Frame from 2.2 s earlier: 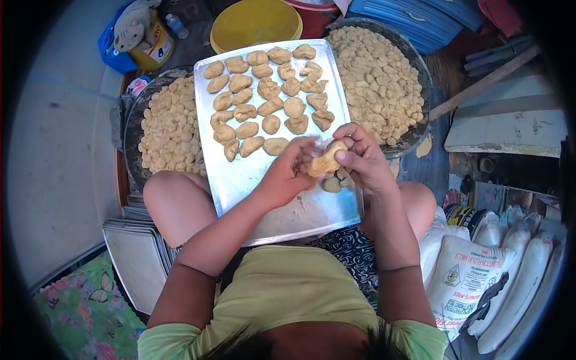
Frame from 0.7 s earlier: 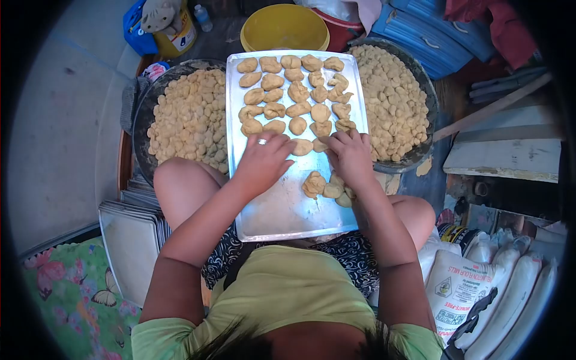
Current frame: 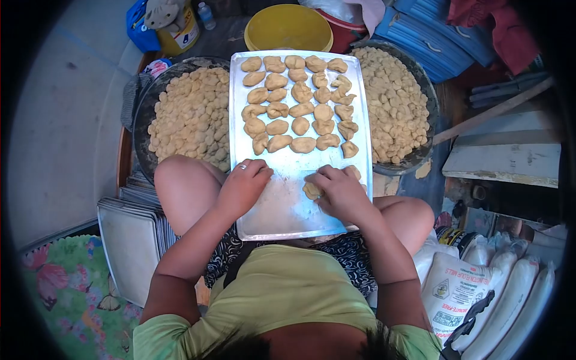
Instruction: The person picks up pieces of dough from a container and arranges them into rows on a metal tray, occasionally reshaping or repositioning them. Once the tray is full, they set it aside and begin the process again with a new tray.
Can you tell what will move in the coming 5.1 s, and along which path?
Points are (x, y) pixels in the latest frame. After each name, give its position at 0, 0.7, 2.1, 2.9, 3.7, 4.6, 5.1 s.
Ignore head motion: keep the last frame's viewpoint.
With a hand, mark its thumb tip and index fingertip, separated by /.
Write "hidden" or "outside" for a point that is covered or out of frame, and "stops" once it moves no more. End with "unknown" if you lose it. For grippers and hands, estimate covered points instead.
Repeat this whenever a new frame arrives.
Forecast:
small handful of dough pieces: hidden hidden hidden hidden hidden (401, 130) (332, 211)
left hand: (267, 180)/(269, 170) (269, 170)/(275, 159) (320, 203)/(325, 194) (285, 191)/(289, 175) (300, 191)/(309, 176) (334, 211)/(336, 177) (325, 189)/(338, 186)
right hand: (321, 189)/(314, 171) (310, 166)/(307, 153) (350, 192)/(350, 180) (297, 185)/(302, 174) (375, 155)/(378, 143) (402, 130)/(401, 120) (341, 212)/(335, 195)

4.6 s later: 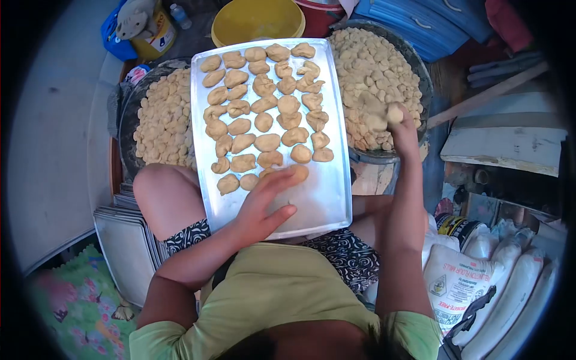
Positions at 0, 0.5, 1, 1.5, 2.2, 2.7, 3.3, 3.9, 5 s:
small handful of dough pieces: (383, 115) (297, 213) (284, 209) (254, 206) (247, 214) hidden hidden hidden hidden
dough piece: hidden hidden (302, 202) (323, 177) stops
left hand: (296, 215)/(298, 177) (284, 192)/(304, 186) (298, 213)/(293, 192) (267, 223)/(267, 207) (238, 224)/(237, 196) (228, 208)/(228, 196) (260, 209)/(265, 200) (249, 223)/(256, 207) (268, 231)/(269, 204)
right hand: (384, 116)/(382, 104) (306, 214)/(299, 197) (300, 211)/(296, 192) (325, 181)/(324, 175) (264, 221)/(255, 201) (271, 209)/(266, 196) (302, 204)/(305, 192) (291, 207)/(290, 197) (370, 142)/(386, 127)

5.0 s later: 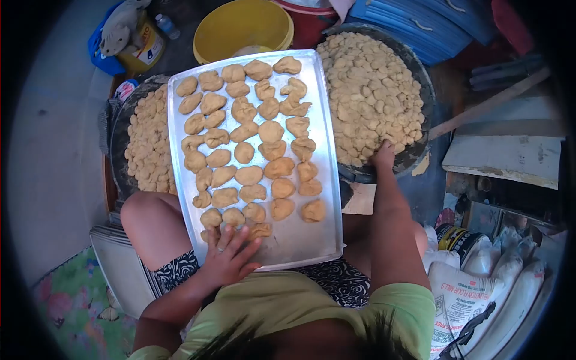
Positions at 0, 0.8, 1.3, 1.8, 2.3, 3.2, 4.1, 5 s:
large handful of dough pieces: (373, 155) (253, 265) (260, 270) (262, 280) (244, 278) (239, 277) (211, 280) (216, 288)
dough piece: hidden hidden hidden (282, 258) (300, 234) (288, 225) stops
dough piece: hidden hidden hidden hidden hidden hidden (216, 265) (206, 276)
left hand: (256, 263)/(254, 238) (223, 251)/(257, 223) (247, 248)/(274, 246) (256, 264)/(276, 251) (239, 266)/(261, 260) (227, 257)/(245, 261) (193, 262)/(208, 264) (204, 275)/(220, 267)
right hand: (367, 157)/(385, 140) (260, 282)/(263, 262) (260, 263)/(262, 245) (275, 267)/(278, 257) (307, 236)/(308, 234) (314, 232)/(316, 226) (224, 267)/(224, 257) (247, 262)/(246, 258)

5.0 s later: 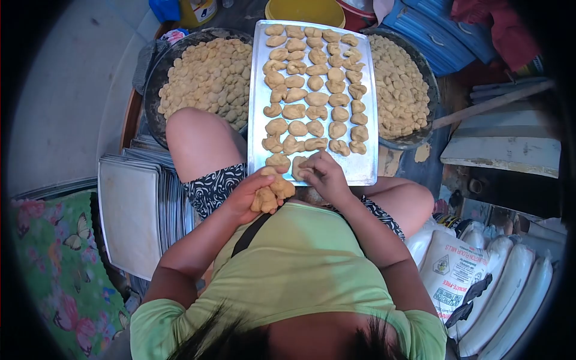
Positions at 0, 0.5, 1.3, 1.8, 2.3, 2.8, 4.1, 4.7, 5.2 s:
metal baking tray: (129, 216) (129, 216) (129, 216) (129, 216) (129, 216) (129, 216) (128, 224) (137, 195) (209, 141)
large handful of dough pieces: (271, 192) (272, 187) (290, 198) (303, 193) (300, 184) (291, 180) (238, 145) (189, 184) (266, 121)
dough piece: hidden hidden (322, 187) (337, 179) (360, 162) (356, 162) (356, 162) (356, 162) hidden
left hand: (266, 172)/(279, 169) (271, 172)/(284, 169) (300, 181)/(303, 179) (311, 178)/(318, 172) (311, 168)/(313, 163) (298, 162)/(300, 159) (159, 183)/(133, 178) (153, 170)/(138, 141) (153, 98)/(131, 99)
right hand: (305, 170)/(305, 165) (317, 171)/(312, 160) (331, 171)/(328, 158) (338, 188)/(338, 176) (364, 162)/(368, 150) (360, 113)/(364, 103) (230, 132)/(223, 127) (179, 202)/(180, 188) (247, 112)/(238, 104)

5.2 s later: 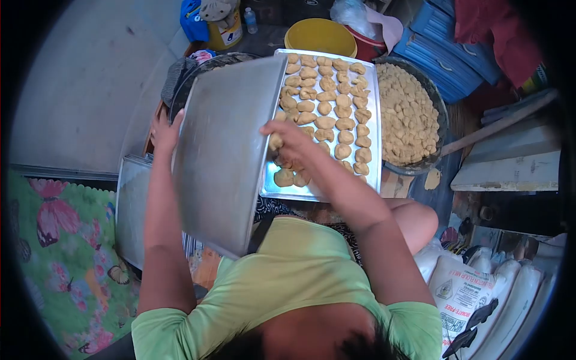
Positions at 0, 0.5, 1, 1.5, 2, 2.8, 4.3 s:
metal baking tray: (227, 153) (317, 122) (324, 132) stops
large handful of dough pieces: (276, 139) (343, 120) (388, 111) (323, 99) (307, 65) hidden hidden
left hand: (181, 111)/(162, 108) (252, 106)/(252, 101) (267, 126)/(265, 121) (305, 112)/(301, 88) (294, 61)/(296, 53) (303, 65)/(310, 57) (352, 88)/(353, 70)
right hand: (260, 130)/(253, 122) (387, 85)/(383, 92) (375, 103)/(384, 110) (324, 108)/(322, 80) (313, 69)/(310, 54) (333, 62)/(334, 56) (364, 109)/(368, 98)

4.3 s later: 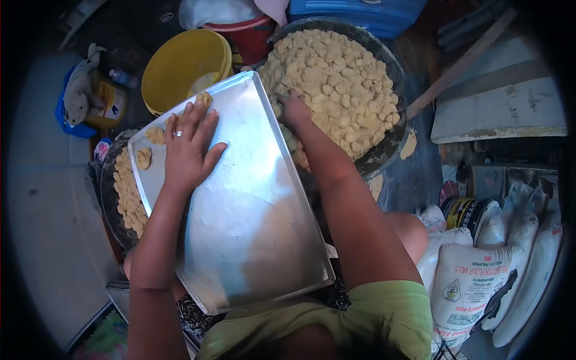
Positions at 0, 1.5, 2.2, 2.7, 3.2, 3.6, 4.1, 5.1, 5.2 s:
clump of dough pieces: (284, 121) (235, 209) stops
dough piece: hidden (233, 104) (232, 103) (244, 96) (225, 92) (222, 94) (218, 97) stops
left hand: (224, 140)/(213, 108) (213, 122)/(211, 100) (211, 163)/(208, 141) (219, 155)/(215, 143) (157, 138)/(147, 118) (166, 136)/(158, 119) (148, 147)/(138, 131) (161, 159)/(161, 145) (163, 156)/(162, 144)
right hand: (281, 116)/(280, 97) (247, 97)/(239, 86) (237, 94)/(236, 86) (251, 87)/(247, 84) (233, 88)/(230, 83) (203, 116)/(200, 98) (169, 152)/(172, 134) (194, 146)/(193, 134) (192, 138)/(191, 129)

